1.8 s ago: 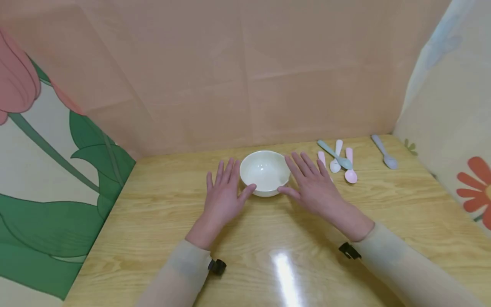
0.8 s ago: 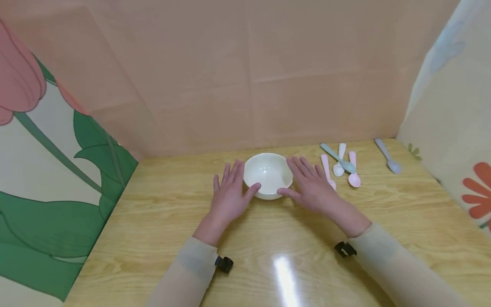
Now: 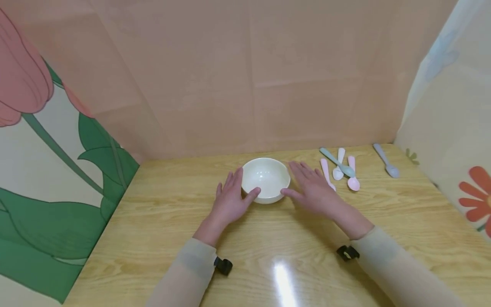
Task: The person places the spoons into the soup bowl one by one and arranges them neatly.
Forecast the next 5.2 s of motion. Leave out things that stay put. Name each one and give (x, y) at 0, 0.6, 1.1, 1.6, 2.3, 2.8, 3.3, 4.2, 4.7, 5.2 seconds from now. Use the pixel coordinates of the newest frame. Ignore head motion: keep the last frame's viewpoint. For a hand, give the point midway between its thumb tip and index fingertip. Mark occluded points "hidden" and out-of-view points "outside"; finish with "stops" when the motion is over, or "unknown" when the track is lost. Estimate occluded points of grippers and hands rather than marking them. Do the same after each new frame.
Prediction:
light pink spoon: (327, 174) (327, 174) (327, 174) (327, 174) (325, 175) (320, 176) (318, 174) (318, 174) (312, 168) (301, 161)
right hand: (295, 176) (319, 162) (326, 161) (329, 164) (331, 171) (331, 172) (331, 171) (326, 166) (319, 158) (308, 149)

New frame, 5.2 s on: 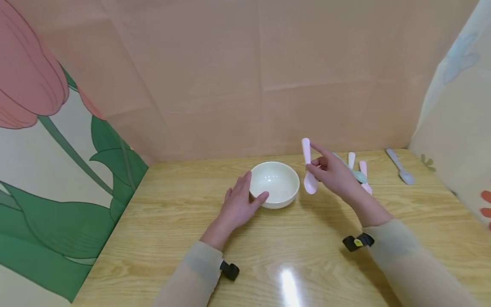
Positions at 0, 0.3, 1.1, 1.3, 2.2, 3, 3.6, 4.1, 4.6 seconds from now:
light pink spoon: (308, 165) (297, 162) (274, 170) (270, 173) (265, 177) stops
right hand: (317, 153) (306, 151) (283, 159) (278, 162) (272, 171) (271, 174) (273, 171) (281, 158) (302, 144)

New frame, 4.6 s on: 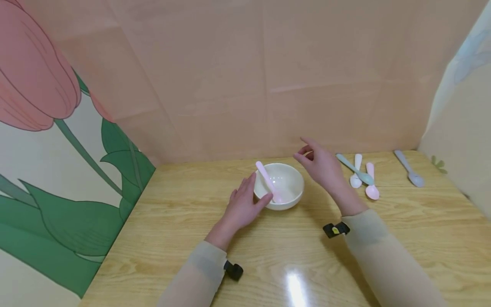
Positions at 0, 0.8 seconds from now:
right hand: (307, 145) (339, 141)

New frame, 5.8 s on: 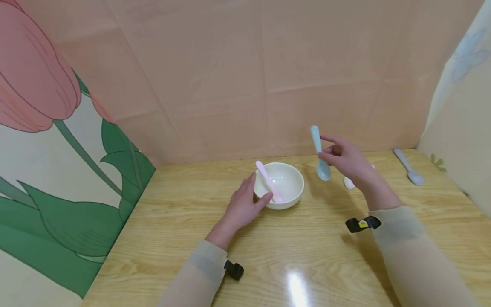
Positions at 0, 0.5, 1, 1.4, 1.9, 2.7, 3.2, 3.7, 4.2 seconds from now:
teal spoon: (320, 153) (308, 155) (289, 161) (279, 167) (275, 172) (274, 177) stops
right hand: (328, 144) (316, 146) (297, 153) (286, 159) (283, 164) (281, 168) stops

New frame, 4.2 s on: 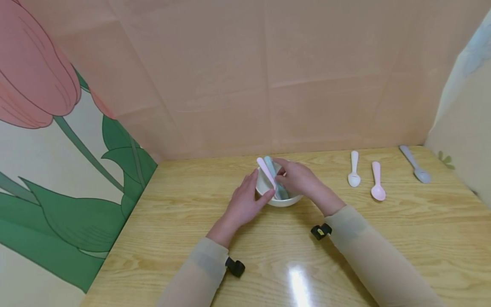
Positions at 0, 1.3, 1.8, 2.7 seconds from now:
right hand: (283, 169) (322, 147) (343, 141) (362, 146)

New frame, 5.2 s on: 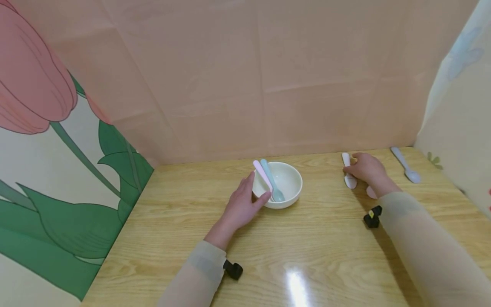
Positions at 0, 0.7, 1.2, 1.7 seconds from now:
white spoon: (348, 171) (351, 170) (349, 167) (335, 161)
right hand: (360, 162) (361, 162) (361, 160) (345, 152)

